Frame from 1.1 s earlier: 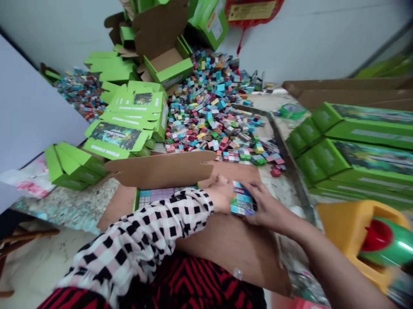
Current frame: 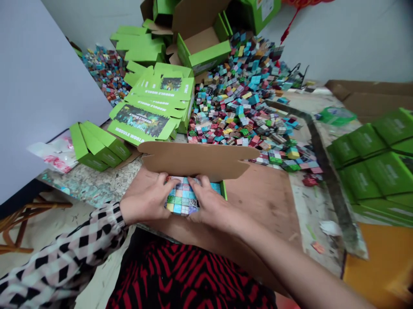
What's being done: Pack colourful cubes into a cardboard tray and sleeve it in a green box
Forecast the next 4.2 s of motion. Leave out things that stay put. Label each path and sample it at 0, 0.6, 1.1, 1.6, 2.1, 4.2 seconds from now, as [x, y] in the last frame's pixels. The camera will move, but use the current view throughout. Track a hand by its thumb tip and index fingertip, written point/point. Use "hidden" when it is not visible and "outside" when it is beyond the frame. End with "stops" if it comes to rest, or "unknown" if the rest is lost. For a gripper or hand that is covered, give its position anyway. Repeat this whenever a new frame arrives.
open green cardboard box: [192, 182] [192, 182] [192, 182] [192, 182] [191, 184] [183, 190]
large slab of colourful cubes: [182, 197] [182, 193] [181, 195] [180, 195] [180, 195] [171, 200]
left hand: [167, 209]/[181, 182] [166, 206]/[179, 179] [169, 208]/[176, 183] [170, 203]/[174, 186] [161, 187]/[156, 173] [156, 199]/[143, 181]
right hand: [189, 216]/[185, 180] [195, 209]/[185, 177] [190, 215]/[186, 180] [186, 216]/[188, 185] [191, 207]/[195, 185] [211, 210]/[198, 197]

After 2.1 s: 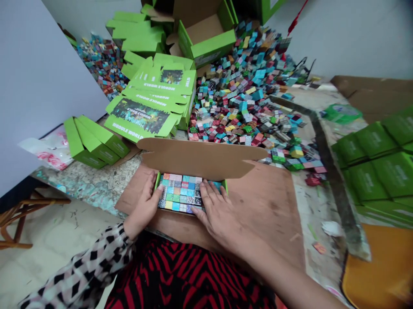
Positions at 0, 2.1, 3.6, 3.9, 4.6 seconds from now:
open green cardboard box: [192, 184] [183, 190] hidden hidden [189, 189]
large slab of colourful cubes: [180, 193] [173, 199] [171, 195] stops
left hand: [161, 185]/[155, 171] [156, 198]/[142, 179] unknown
right hand: [192, 206]/[196, 184] [213, 211]/[199, 198] [252, 161]/[246, 153] [242, 130]/[247, 120] unknown

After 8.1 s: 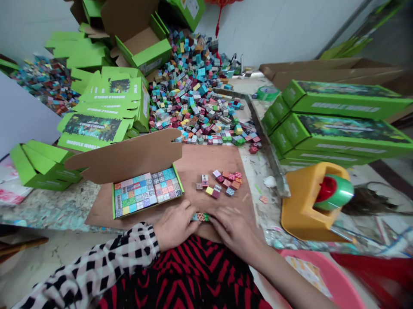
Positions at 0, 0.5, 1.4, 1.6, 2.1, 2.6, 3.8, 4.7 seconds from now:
yellow cube: [209, 191] hidden hidden hidden hidden [209, 211] [218, 209] [210, 211]
pink patterned cube strip: [203, 182] [202, 186] [199, 206] [196, 207] [197, 206] [199, 207] [196, 210] [199, 211]
dark purple cube: [216, 194] hidden hidden hidden hidden hidden [222, 204] hidden
left hand: [197, 220]/[199, 216] [194, 222]/[197, 211] [186, 225]/[192, 202] [188, 225]/[192, 201] [187, 221]/[193, 203] [194, 225]/[195, 201] [190, 224]/[195, 210] [195, 223]/[198, 208]
right hand: [213, 215]/[205, 212] [198, 189]/[203, 184] [207, 208]/[199, 205] [201, 209]/[197, 206] [202, 208]/[201, 208] [207, 213]/[202, 204] [229, 206]/[218, 197] [217, 213]/[204, 207]

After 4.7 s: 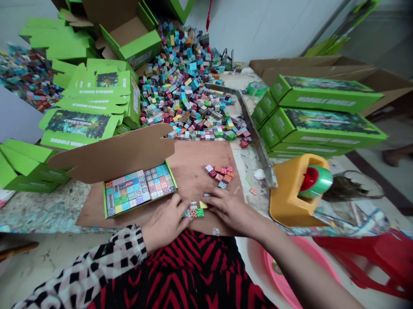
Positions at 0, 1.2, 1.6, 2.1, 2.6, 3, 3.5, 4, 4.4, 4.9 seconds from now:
dark purple cube: hidden [209, 214] [213, 214] [195, 191] [185, 199] [188, 199] [189, 201] [189, 200] [188, 201] hidden
blue-grey speckled cube pair: [222, 185] [222, 185] [222, 185] [222, 185] [222, 185] [217, 181] [219, 189] [220, 188] [198, 197] [198, 199]
left hand: [189, 218]/[192, 203] [192, 218]/[198, 203] [175, 218]/[181, 194] [178, 219]/[186, 200] [179, 219]/[184, 193] [183, 218]/[188, 196] [186, 221]/[189, 197] [184, 220]/[187, 195] [185, 220]/[188, 197] [189, 222]/[193, 196]
right hand: [210, 206]/[197, 202] [215, 215]/[210, 214] [219, 214]/[214, 213] [197, 191]/[196, 193] [188, 199]/[181, 199] [221, 181]/[222, 171] [223, 187]/[229, 185] [228, 197]/[227, 187] [203, 198]/[202, 199] [227, 204]/[221, 201]

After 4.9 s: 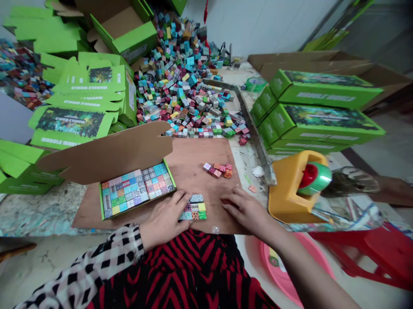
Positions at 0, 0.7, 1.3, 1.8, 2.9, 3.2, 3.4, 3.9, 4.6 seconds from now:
small slab of colourful cubes: [193, 210] [192, 209] [191, 210] [191, 211] [195, 213] [196, 211] [196, 209] [196, 207] [204, 199]
white and maroon cube strip: [212, 170] [212, 170] [212, 170] [212, 170] [200, 188] [198, 194] [199, 195] hidden hidden
left hand: [188, 221]/[192, 195] [186, 222]/[190, 196] [182, 223]/[185, 192] [180, 221]/[182, 188] [184, 222]/[189, 193] [184, 223]/[189, 193] [184, 222]/[189, 191] [185, 219]/[191, 190] [184, 215]/[189, 190]
right hand: [226, 202]/[220, 199] [211, 199]/[203, 198] [198, 191]/[194, 188] [184, 194]/[176, 195] [199, 188]/[198, 190] [197, 189]/[189, 190] [208, 185]/[200, 184] [194, 221]/[192, 189] [207, 213]/[202, 180]

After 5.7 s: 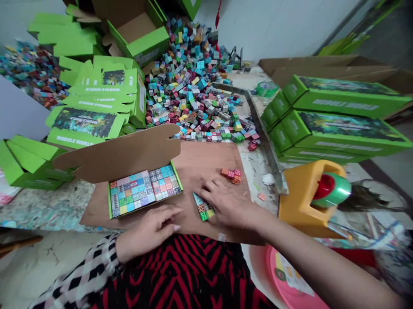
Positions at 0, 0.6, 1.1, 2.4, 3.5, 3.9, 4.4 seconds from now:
small slab of colourful cubes: [206, 205] [206, 204] [209, 202] [168, 181] [159, 180] [161, 177] [165, 175]
left hand: [178, 225]/[186, 211] [165, 229]/[173, 215] [176, 228]/[183, 212] [158, 193]/[166, 162] [154, 186]/[156, 166] [159, 184]/[159, 167] [161, 184]/[165, 174]
right hand: [211, 214]/[194, 192] [215, 211]/[192, 192] [227, 217]/[203, 184] [179, 188]/[163, 169] [167, 183]/[156, 168] [166, 181]/[153, 161] [171, 183]/[160, 159]

